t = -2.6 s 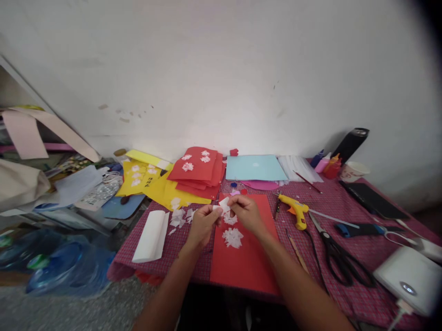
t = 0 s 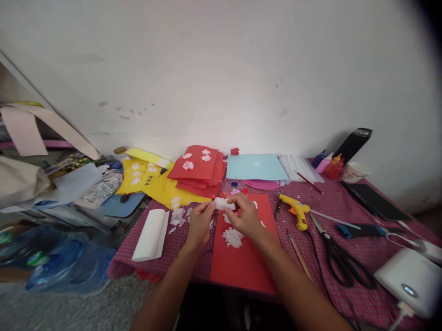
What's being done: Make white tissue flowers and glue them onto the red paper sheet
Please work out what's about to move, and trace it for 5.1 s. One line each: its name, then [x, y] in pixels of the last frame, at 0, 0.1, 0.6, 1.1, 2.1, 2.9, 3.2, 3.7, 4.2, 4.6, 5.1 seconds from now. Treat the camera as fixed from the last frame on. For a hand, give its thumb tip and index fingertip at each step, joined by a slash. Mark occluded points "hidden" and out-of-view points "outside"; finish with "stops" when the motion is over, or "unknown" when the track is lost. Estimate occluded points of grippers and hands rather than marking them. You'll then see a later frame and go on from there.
left hand: [216, 202]/[218, 204] [216, 203]/[219, 205] [218, 204]/[221, 206] [218, 204]/[221, 208] [221, 210]/[224, 211] [218, 206]/[221, 208] stops
right hand: [228, 208]/[228, 206] [227, 209]/[227, 206] [227, 205]/[227, 209] [230, 203]/[232, 209] [228, 204]/[232, 211] [226, 205]/[225, 210] [227, 203]/[227, 211] [226, 203]/[228, 211] [228, 202]/[229, 210] [230, 206]/[227, 203] [222, 215]/[222, 211]

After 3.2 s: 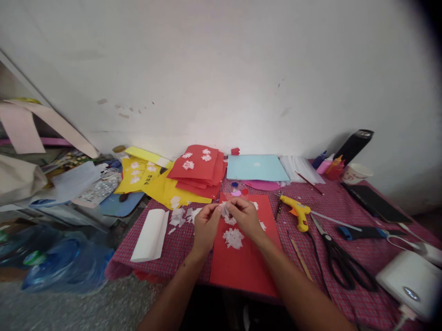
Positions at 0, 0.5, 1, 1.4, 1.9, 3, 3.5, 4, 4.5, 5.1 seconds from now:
small white tissue piece: hidden hidden [221, 208] [217, 209] [217, 209] [218, 212] [216, 209] [217, 212] [216, 213] [213, 214]
left hand: [221, 208]/[223, 207] [222, 209]/[224, 210] [220, 209]/[223, 210] [217, 207]/[216, 208] [220, 208]/[217, 207] [219, 210]/[217, 204] [223, 214]/[218, 200] [219, 219]/[218, 201] [219, 220]/[218, 202] [216, 221]/[215, 206]
right hand: [227, 204]/[228, 212] [227, 204]/[229, 212] [229, 203]/[230, 211] [231, 207]/[228, 204] [223, 216]/[223, 212] [225, 212]/[227, 217] stops

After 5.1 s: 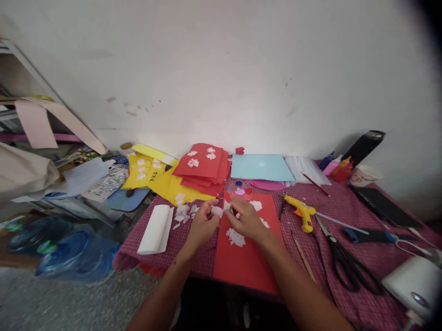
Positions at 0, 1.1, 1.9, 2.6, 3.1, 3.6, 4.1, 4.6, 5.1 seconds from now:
white tissue square: [227, 206] [229, 202] [226, 204] [233, 200] [233, 199] [232, 200] [230, 201] [230, 202] [224, 211]
small white tissue piece: [217, 211] [202, 210] hidden hidden hidden hidden hidden hidden hidden
left hand: [219, 218]/[219, 203] [204, 209]/[206, 203] [223, 207]/[226, 207] [229, 229]/[233, 228] [204, 206]/[207, 204] [199, 211]/[203, 209] [208, 216]/[206, 219] [217, 219]/[221, 224] [223, 214]/[227, 213]
right hand: [228, 210]/[233, 216] [231, 203]/[231, 197] [229, 204]/[231, 202] [235, 198]/[239, 201] [236, 197]/[239, 201] [235, 199]/[240, 202] [233, 199]/[238, 203] [233, 200]/[237, 204] [228, 209]/[230, 211]

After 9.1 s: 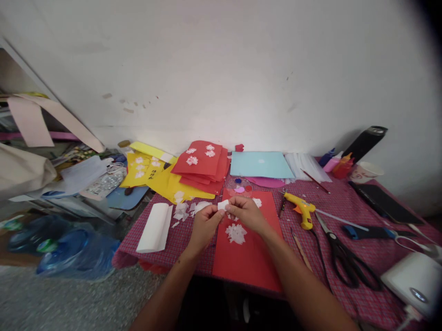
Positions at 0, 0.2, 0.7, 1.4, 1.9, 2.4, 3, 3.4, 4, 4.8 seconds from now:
left hand: [223, 211]/[223, 217] [224, 212]/[224, 216] [222, 207]/[222, 210] [219, 206]/[222, 215] [220, 207]/[223, 206] [223, 216]/[227, 206] [223, 216]/[227, 207] [221, 211]/[226, 209] stops

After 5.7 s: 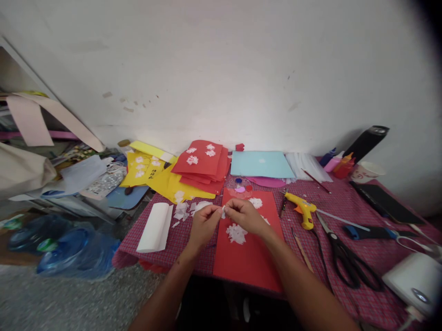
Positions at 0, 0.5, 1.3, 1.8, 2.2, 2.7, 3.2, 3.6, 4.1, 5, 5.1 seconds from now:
white tissue square: [224, 212] [225, 211] [218, 203] [219, 209] [212, 210] [200, 207] [200, 212] [216, 210] stops
left hand: [221, 210]/[224, 214] [222, 212]/[226, 213] [213, 204]/[215, 205] [218, 213]/[220, 207] [209, 210]/[209, 210] [198, 208]/[196, 210] [201, 210]/[202, 214] [217, 212]/[215, 215] [218, 214]/[220, 215] [214, 208]/[214, 211] [215, 208]/[214, 210]
right hand: [226, 210]/[228, 216] [226, 208]/[230, 216] [224, 210]/[226, 217] [223, 212]/[226, 218] [222, 213]/[227, 220] [224, 208]/[228, 216] [221, 211]/[215, 209] [220, 210]/[222, 214] [222, 211]/[226, 216] stops

